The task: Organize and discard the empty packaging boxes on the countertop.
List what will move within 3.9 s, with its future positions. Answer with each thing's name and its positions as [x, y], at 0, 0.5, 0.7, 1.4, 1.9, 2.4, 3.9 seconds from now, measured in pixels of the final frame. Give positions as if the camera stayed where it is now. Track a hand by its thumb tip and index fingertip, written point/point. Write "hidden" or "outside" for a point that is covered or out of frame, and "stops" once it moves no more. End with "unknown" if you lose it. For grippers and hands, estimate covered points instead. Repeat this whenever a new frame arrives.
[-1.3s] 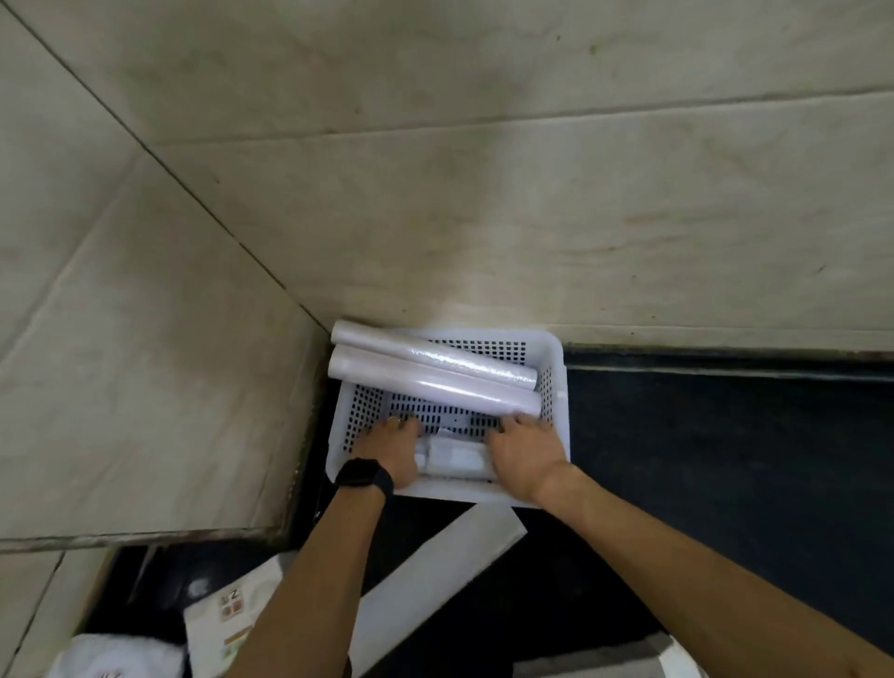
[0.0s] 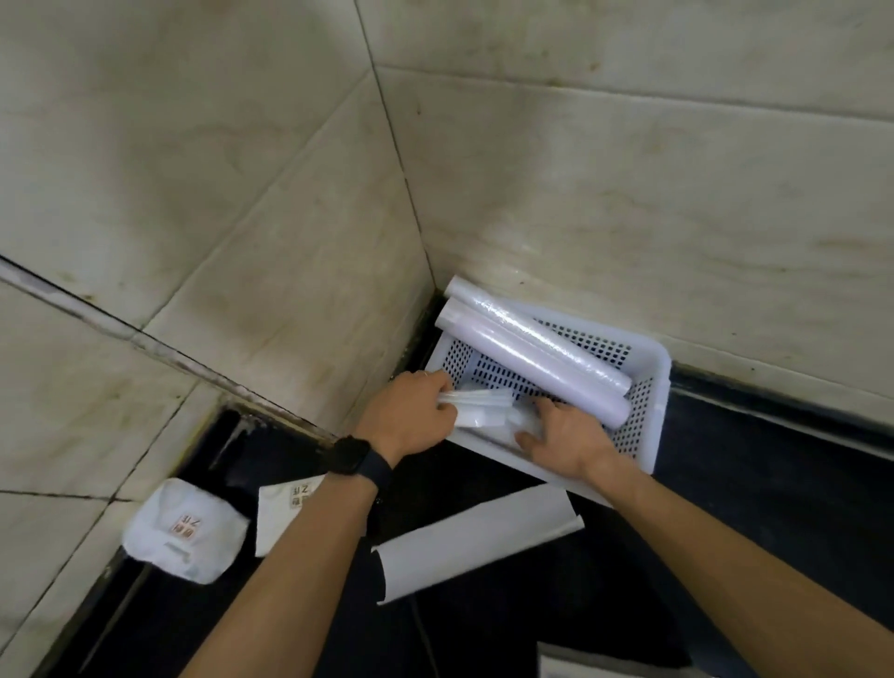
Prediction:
small clear plastic bag bundle: [485, 411] [516, 427] [515, 428] [508, 427] [496, 420] stops
pale pink plastic wrap roll: [532, 363] [532, 363] [532, 363] [532, 363] [530, 364] [524, 369] [534, 331]
shiny clear cling film roll: [538, 334] [538, 334] [538, 334] [538, 334] [511, 320] [513, 321] [525, 361]
left hand: [445, 403]/[447, 401] [493, 408]/[490, 402] [488, 411]/[490, 386] [485, 394]/[493, 381] [466, 302]/[455, 302] [456, 316]/[449, 305] [468, 328]/[439, 301]
right hand: [517, 431]/[529, 400] [546, 448]/[560, 433] [537, 449]/[549, 424] [550, 434]/[547, 404] [575, 354]/[577, 347] [579, 372]/[583, 348] [585, 410]/[607, 359]

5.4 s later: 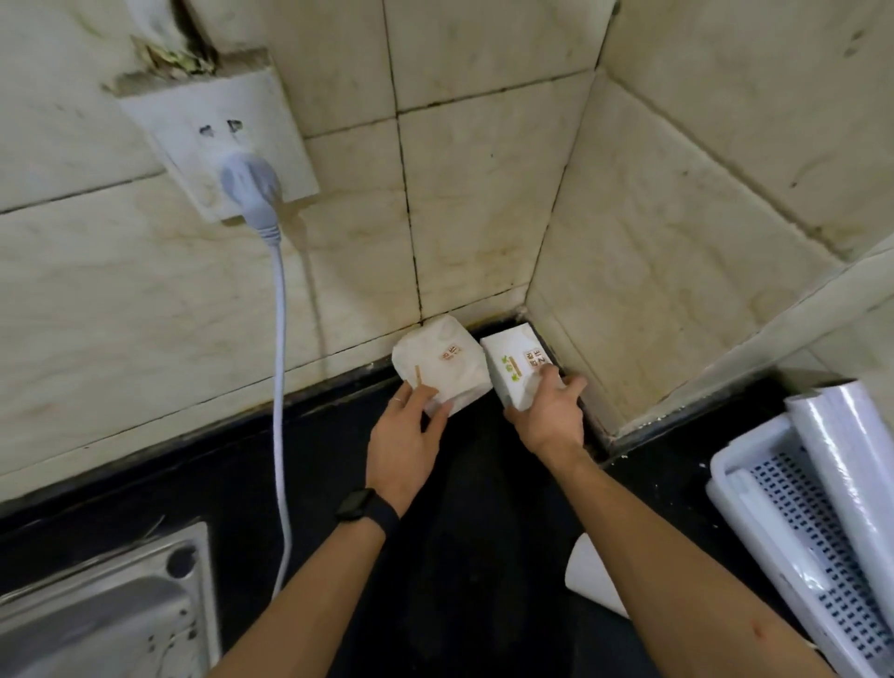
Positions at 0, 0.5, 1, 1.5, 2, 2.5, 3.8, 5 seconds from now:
soft white pouch with red logo: [443, 362] [512, 342] [523, 350] [519, 353] [519, 353] hidden hidden hidden
small white box with red logo: [518, 365] [533, 398] [533, 398] [533, 398] [533, 398] hidden hidden hidden
long white curved cardboard packaging: [598, 576] [598, 576] [598, 576] [647, 583] [646, 577] outside hidden hidden
left hand: [446, 404]/[438, 399] [517, 380]/[505, 369] [527, 406]/[523, 363] [642, 615]/[644, 537] [661, 674]/[671, 622] outside unknown
right hand: [505, 409]/[541, 376] [546, 483]/[569, 448] [555, 518]/[568, 480] outside outside unknown

